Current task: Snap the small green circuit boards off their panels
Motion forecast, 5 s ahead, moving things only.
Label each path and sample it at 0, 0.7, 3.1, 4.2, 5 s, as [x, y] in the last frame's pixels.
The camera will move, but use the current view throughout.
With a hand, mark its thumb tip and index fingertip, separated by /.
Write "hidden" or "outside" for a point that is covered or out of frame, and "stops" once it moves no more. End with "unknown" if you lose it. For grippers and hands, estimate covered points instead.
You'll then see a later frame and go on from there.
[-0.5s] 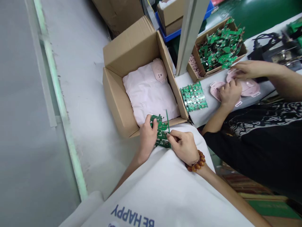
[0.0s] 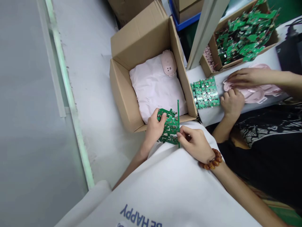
green circuit board panel: [168, 126] [166, 121] [173, 109] [182, 117] [182, 117]
left hand: [165, 113]/[164, 117] [162, 110]/[162, 113] [179, 110]/[170, 104] [184, 120]/[179, 115] [182, 120]/[179, 115]
right hand: [178, 134]/[184, 141] [176, 133]/[178, 139] unknown

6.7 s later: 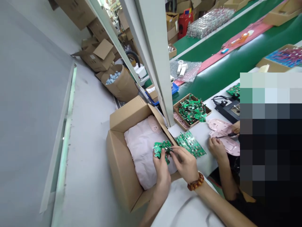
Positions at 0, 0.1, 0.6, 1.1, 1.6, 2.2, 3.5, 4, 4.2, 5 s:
green circuit board panel: [162, 150] [162, 148] [159, 147] [166, 151] [159, 151] [166, 169] [176, 174] [182, 162] [179, 160] hidden
small green circuit board: hidden [169, 150] [199, 111] hidden hidden hidden hidden hidden hidden hidden
small green circuit board: hidden hidden hidden hidden hidden hidden hidden [195, 161] [193, 157] [200, 115]
left hand: [164, 148]/[162, 147] [161, 146]/[161, 146] [161, 145]/[159, 145] [167, 149]/[164, 147] [156, 150]/[155, 153] [160, 161]/[157, 162] [182, 176]/[181, 180] [184, 162]/[182, 169] [186, 158]/[186, 163] [183, 110]/[185, 109]
right hand: [172, 152]/[170, 153] [175, 149]/[174, 149] [192, 110]/[195, 109] [172, 148]/[170, 146] [188, 147]/[187, 147] [177, 169]/[178, 166] [187, 174]/[186, 174] [188, 162]/[193, 157] [192, 158]/[191, 151] [198, 115]/[197, 110]

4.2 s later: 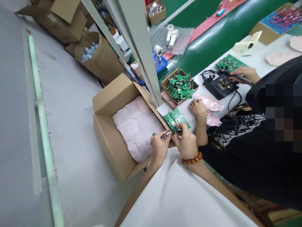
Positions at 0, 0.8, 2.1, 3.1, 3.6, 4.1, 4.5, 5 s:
green circuit board panel: [164, 135] hidden [152, 162] hidden hidden [205, 186] [215, 207] [205, 168]
small green circuit board: [177, 131] [187, 90] hidden hidden hidden hidden hidden hidden
left hand: [171, 133]/[171, 137] [170, 86]/[172, 85] [153, 161]/[154, 161] unknown
right hand: [176, 132]/[176, 126] [184, 90]/[184, 85] [157, 162]/[159, 161] unknown

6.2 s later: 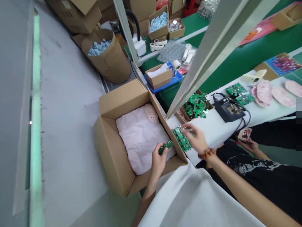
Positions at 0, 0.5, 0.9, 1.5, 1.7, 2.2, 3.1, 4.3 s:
green circuit board panel: [165, 148] [177, 151] [180, 151] [180, 154] [179, 156] [181, 154] [218, 148] hidden
left hand: [167, 147]/[166, 146] [178, 149]/[179, 150] [180, 149]/[182, 149] [179, 151]/[180, 151] [179, 154]/[181, 154] [178, 154]/[179, 153] [184, 155]/[183, 153] [158, 159]/[158, 159]
right hand: [184, 128]/[182, 127] [181, 151]/[184, 153] [183, 150]/[187, 155] [182, 153]/[185, 156] [182, 156]/[186, 160] [184, 154]/[186, 154] [210, 145]/[212, 146] unknown

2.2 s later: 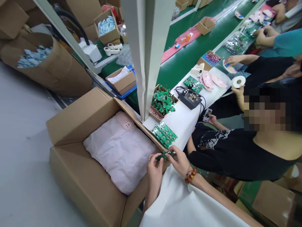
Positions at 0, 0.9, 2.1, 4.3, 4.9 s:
green circuit board panel: [164, 156] [190, 138] hidden hidden hidden
left hand: [161, 157]/[162, 155] [166, 156]/[165, 154] [144, 172]/[144, 170] [163, 185]/[162, 184] [169, 175]/[167, 175]
right hand: [166, 155]/[168, 155] [184, 138]/[186, 137] unknown

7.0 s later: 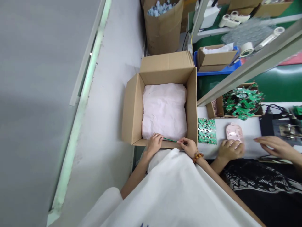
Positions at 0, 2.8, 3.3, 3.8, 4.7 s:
thin green edge strip: [170, 140] hidden hidden [228, 127] [228, 127]
green circuit board panel: [207, 131] [207, 131] [207, 131] [207, 131] [197, 136]
left hand: [162, 138]/[165, 139] [160, 134]/[164, 135] [193, 133]/[196, 126] [216, 124]/[211, 120] [202, 130]/[196, 128]

